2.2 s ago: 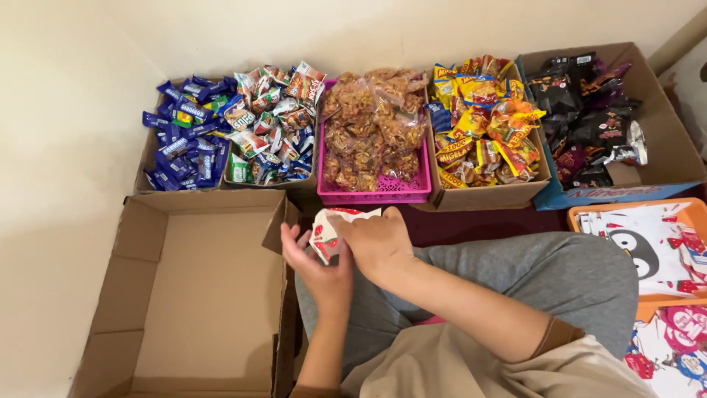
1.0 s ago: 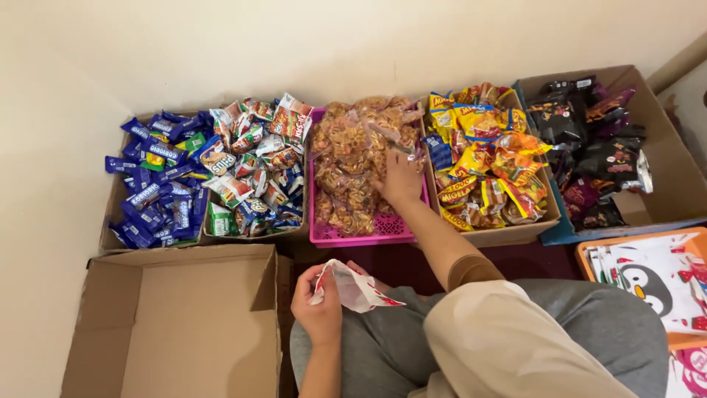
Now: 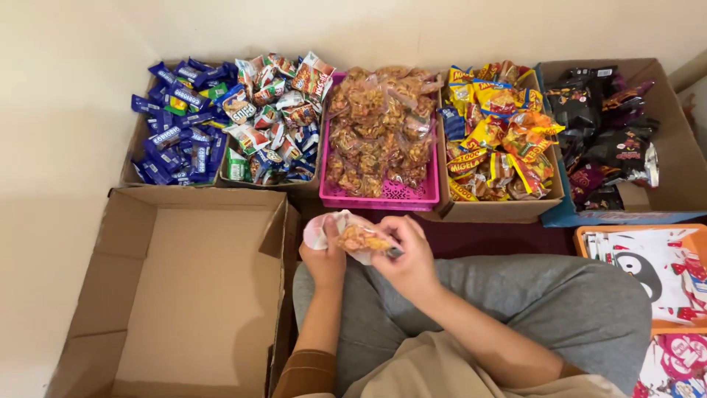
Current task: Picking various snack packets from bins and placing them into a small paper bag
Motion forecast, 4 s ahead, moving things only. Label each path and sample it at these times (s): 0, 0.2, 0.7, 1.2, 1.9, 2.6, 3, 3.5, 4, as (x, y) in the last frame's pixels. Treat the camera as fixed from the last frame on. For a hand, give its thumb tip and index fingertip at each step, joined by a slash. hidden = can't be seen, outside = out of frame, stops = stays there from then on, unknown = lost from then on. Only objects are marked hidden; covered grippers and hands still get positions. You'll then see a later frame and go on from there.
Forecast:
white strawberry-print bag: (331, 233) (336, 236) (331, 233) (361, 233) (351, 230) (314, 235) (304, 231) (300, 225) (310, 232)
clear packet of brown snacks: (363, 239) (371, 235) (351, 242) hidden hidden hidden hidden (288, 223) (301, 225)
left hand: (333, 218)/(333, 220) (327, 224)/(339, 218) (324, 225)/(337, 212) (362, 272)/(343, 222) (295, 219)/(318, 204) (268, 231)/(304, 205) (272, 224)/(304, 200) (265, 217)/(291, 209) (276, 223)/(302, 212)
right hand: (376, 252)/(381, 230) (383, 248)/(384, 228) (367, 249)/(356, 236) (362, 238)/(363, 224) (356, 246)/(354, 222) (317, 239)/(330, 238) (308, 267)/(317, 263) (313, 170)/(307, 166) (305, 130)/(295, 111)

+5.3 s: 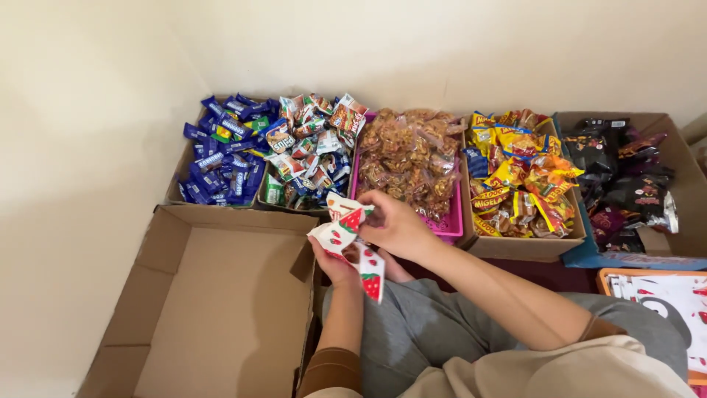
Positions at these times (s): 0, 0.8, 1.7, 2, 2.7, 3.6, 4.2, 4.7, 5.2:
white strawberry-print bag: (351, 248) (340, 240) (358, 240) (354, 240) (373, 239) (351, 226) (366, 234) (358, 222) (371, 236)
white, green and orange snack packet: (342, 206) (351, 211) (359, 219) (366, 224) (364, 224) (366, 229) hidden hidden hidden
left hand: (304, 230)/(333, 222) (308, 237)/(321, 224) (374, 246)/(317, 234) (346, 234)/(343, 230) (360, 239)/(363, 225) (363, 233)/(326, 220) (372, 233)/(347, 221) (347, 232)/(342, 233) (359, 237)/(349, 237)
right hand: (359, 234)/(353, 202) (364, 242)/(364, 212) (370, 232)/(368, 210) (386, 229)/(373, 212) (379, 236)/(373, 210) (376, 238)/(361, 221) (377, 229)/(375, 216) (363, 222)/(365, 210) (374, 210)/(368, 204)

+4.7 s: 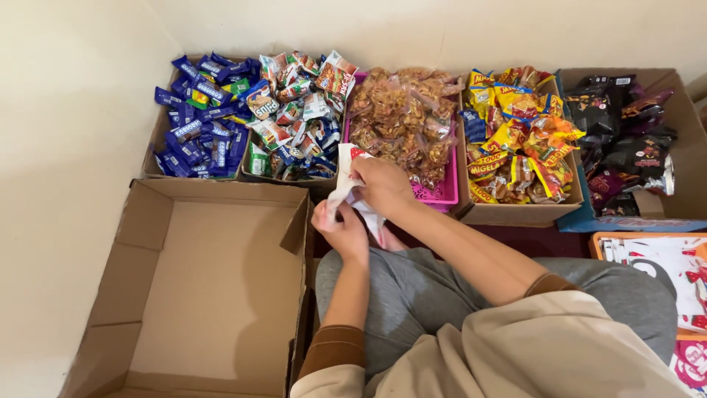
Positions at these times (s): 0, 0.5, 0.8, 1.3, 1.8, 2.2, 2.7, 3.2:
white strawberry-print bag: (350, 191) (364, 206) (356, 212) (343, 221) (347, 220) (351, 197) (333, 204) (302, 225)
left hand: (338, 202)/(334, 203) (351, 207)/(340, 207) (362, 200)/(343, 183) (346, 202)/(327, 190) (345, 199)/(321, 193) (350, 194)/(315, 188) (291, 215)/(313, 187) (254, 237)/(273, 199)
right hand: (355, 191)/(357, 178) (366, 178)/(360, 172) (366, 193)/(352, 183) (369, 200)/(342, 190) (365, 198)/(346, 191) (371, 179)/(356, 174) (338, 185)/(325, 172) (295, 200)/(287, 197)

